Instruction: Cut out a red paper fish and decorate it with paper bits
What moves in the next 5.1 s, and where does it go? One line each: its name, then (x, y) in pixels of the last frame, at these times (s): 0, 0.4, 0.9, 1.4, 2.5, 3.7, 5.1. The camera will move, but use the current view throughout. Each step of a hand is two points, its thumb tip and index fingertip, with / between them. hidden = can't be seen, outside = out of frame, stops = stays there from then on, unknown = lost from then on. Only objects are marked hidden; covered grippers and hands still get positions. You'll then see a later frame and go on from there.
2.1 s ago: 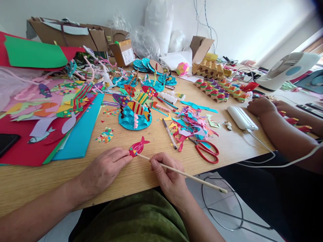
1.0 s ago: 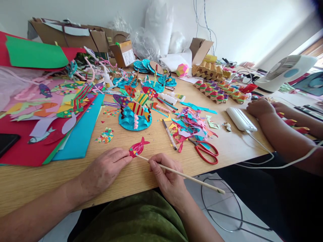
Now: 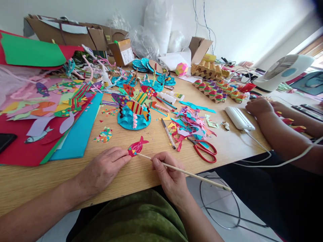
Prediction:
left hand: (122, 160)/(132, 159) (122, 160)/(133, 159) (121, 160)/(133, 158) (122, 160)/(133, 159) (123, 160)/(132, 158) (120, 160)/(133, 158) (104, 131)/(109, 133)
right hand: (155, 159)/(153, 168) (152, 159)/(151, 168) (152, 160)/(150, 168) (150, 160)/(148, 168) (150, 159)/(149, 168) (159, 156)/(156, 163) (162, 158)/(157, 164)

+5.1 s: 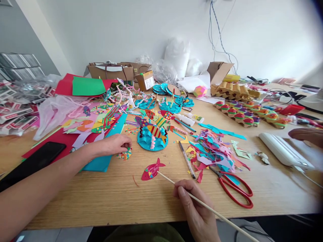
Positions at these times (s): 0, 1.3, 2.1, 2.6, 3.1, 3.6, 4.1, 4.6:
long wooden stick: (208, 207) (210, 210) (216, 215) (217, 215) (215, 214) (212, 211) (215, 212) (212, 211)
tiny yellow paper bit: hidden hidden hidden hidden (131, 150) (151, 166) hidden hidden
left hand: (125, 149)/(129, 150) (128, 148)/(132, 153) (129, 154)/(128, 158) (128, 151)/(129, 155) (135, 152)/(131, 155) (154, 168)/(150, 173) (156, 171)/(151, 177) (155, 170)/(150, 175)

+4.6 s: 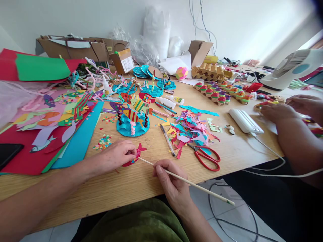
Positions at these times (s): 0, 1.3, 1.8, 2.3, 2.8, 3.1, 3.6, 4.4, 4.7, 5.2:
long wooden stick: (186, 181) (180, 178) (177, 175) (178, 176) (178, 176) (178, 177) (179, 177) (178, 177) (181, 177) (183, 177)
left hand: (136, 155)/(132, 161) (126, 163)/(127, 168) (124, 166)/(127, 170) stops
right hand: (157, 166)/(153, 174) (153, 167)/(150, 173) (151, 166)/(147, 169) (152, 165)/(148, 169) (152, 166)/(149, 172) (152, 167)/(149, 173) (152, 167)/(148, 171) (152, 167)/(149, 172) (153, 166)/(150, 172) (155, 165)/(152, 172)

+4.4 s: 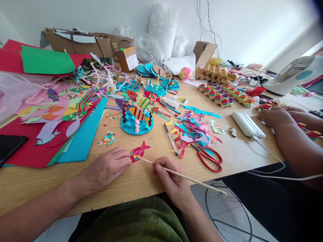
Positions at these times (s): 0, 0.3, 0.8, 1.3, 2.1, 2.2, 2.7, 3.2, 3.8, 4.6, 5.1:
long wooden stick: (183, 175) (186, 176) (187, 176) (193, 179) (188, 176) (190, 177) (194, 181) (188, 177) (191, 179) stops
left hand: (129, 162)/(131, 167) (130, 163)/(131, 167) (128, 163)/(130, 167) (111, 152)/(114, 155) (103, 125)/(105, 128) (103, 125)/(104, 128) (102, 131)/(103, 135) (97, 142)/(102, 143) (102, 141)/(102, 143) (107, 139)/(106, 142) (127, 144)/(127, 148)
right hand: (156, 165)/(153, 170) (158, 164)/(154, 169) (160, 163)/(156, 170) (166, 164)/(160, 166) (165, 165)/(159, 169) stops

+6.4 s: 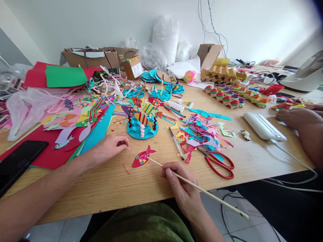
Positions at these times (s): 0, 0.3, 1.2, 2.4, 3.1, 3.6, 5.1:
left hand: (126, 146)/(128, 149) (126, 147)/(128, 149) (127, 147)/(127, 151) (127, 148)/(127, 150) (128, 146)/(127, 150) (128, 147)/(128, 151) (140, 155)/(138, 160)

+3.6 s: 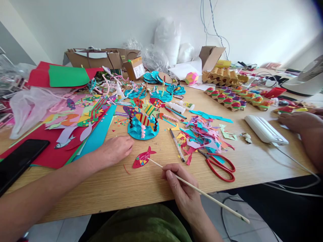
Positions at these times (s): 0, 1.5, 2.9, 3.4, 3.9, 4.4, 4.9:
long wooden stick: (198, 190) (195, 188) (179, 180) stops
left hand: (129, 147)/(129, 151) (141, 156)/(138, 160) (136, 158)/(135, 163) (132, 161)/(135, 165) (136, 154)/(137, 158) (140, 153)/(137, 157) (140, 154)/(137, 156)
right hand: (167, 172)/(162, 174) (167, 171)/(161, 174) (156, 167)/(151, 170) stops

